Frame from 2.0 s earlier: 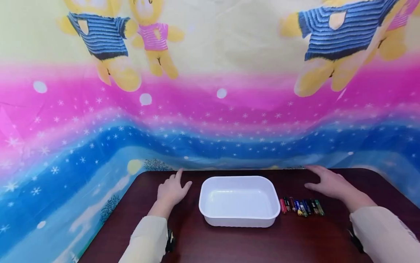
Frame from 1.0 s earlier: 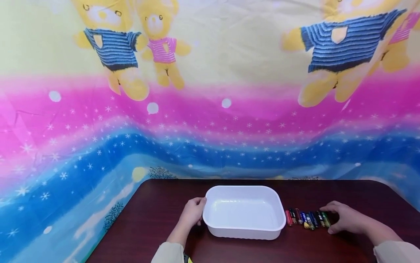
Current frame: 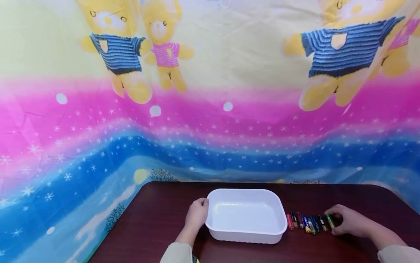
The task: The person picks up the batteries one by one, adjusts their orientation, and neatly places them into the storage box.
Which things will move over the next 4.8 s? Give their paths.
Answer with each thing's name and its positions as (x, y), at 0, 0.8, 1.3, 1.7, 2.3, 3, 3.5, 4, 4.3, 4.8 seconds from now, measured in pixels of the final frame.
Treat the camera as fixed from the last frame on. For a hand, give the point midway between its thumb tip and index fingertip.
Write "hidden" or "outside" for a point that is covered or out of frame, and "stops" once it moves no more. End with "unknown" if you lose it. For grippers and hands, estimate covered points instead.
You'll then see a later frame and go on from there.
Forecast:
green and yellow battery: (331, 222) (335, 211) (334, 207) (333, 205) (324, 201) (318, 199) (318, 198) (315, 194) (313, 194) (308, 193)
right hand: (331, 223) (336, 213) (335, 210) (333, 209) (327, 204) (320, 202) (320, 200) (317, 197) (314, 196) (311, 195)

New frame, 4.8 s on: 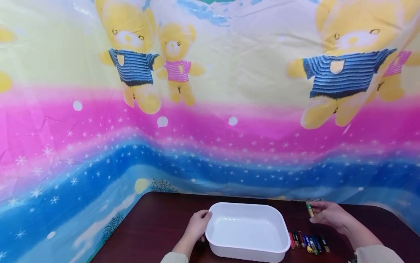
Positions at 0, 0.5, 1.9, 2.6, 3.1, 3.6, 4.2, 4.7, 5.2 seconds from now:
green and yellow battery: (310, 210) (310, 208) (297, 202) (287, 200) (283, 200) (276, 198) (269, 198) (265, 198) (264, 195)
right hand: (312, 213) (312, 211) (298, 204) (289, 202) (284, 202) (278, 200) (270, 199) (266, 199) (265, 195)

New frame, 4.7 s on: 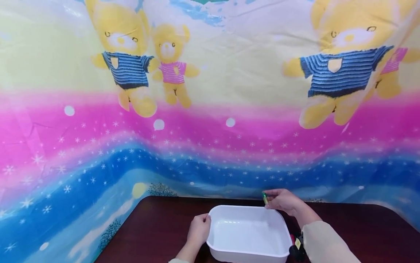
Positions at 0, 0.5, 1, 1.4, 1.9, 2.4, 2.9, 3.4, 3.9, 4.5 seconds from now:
green and yellow battery: (265, 199) (264, 196) (257, 194) (252, 197) (245, 202) (238, 210) (229, 218) (225, 223) (220, 226) (219, 229)
right hand: (267, 201) (265, 197) (258, 195) (253, 197) (246, 203) (240, 212) (232, 220) (226, 225) (221, 230) (220, 231)

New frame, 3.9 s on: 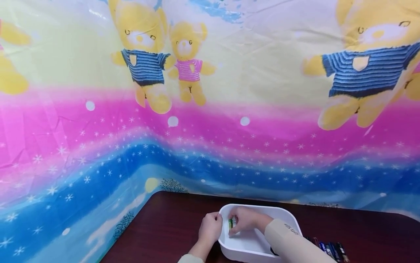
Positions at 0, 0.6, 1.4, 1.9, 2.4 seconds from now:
right hand: (232, 229) (230, 230) (236, 219) (258, 209) (295, 210)

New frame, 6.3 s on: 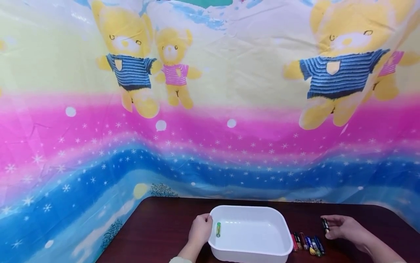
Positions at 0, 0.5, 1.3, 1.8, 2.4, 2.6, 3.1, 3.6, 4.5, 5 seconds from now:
black and gold battery: (326, 226) (321, 225) (310, 218) (303, 213) (298, 210) (294, 208) (284, 205) (273, 205) (253, 208) (247, 211)

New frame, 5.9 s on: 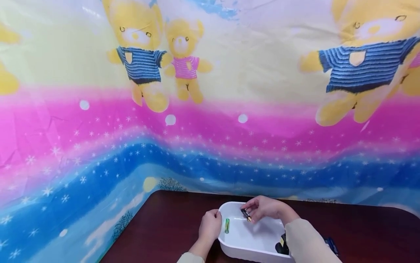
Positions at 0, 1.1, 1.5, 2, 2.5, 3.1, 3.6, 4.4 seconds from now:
black and gold battery: (246, 215) (234, 223) (233, 223) stops
right hand: (248, 216) (236, 227) (234, 228) (233, 228) (232, 226) (239, 210) (260, 202) (333, 233)

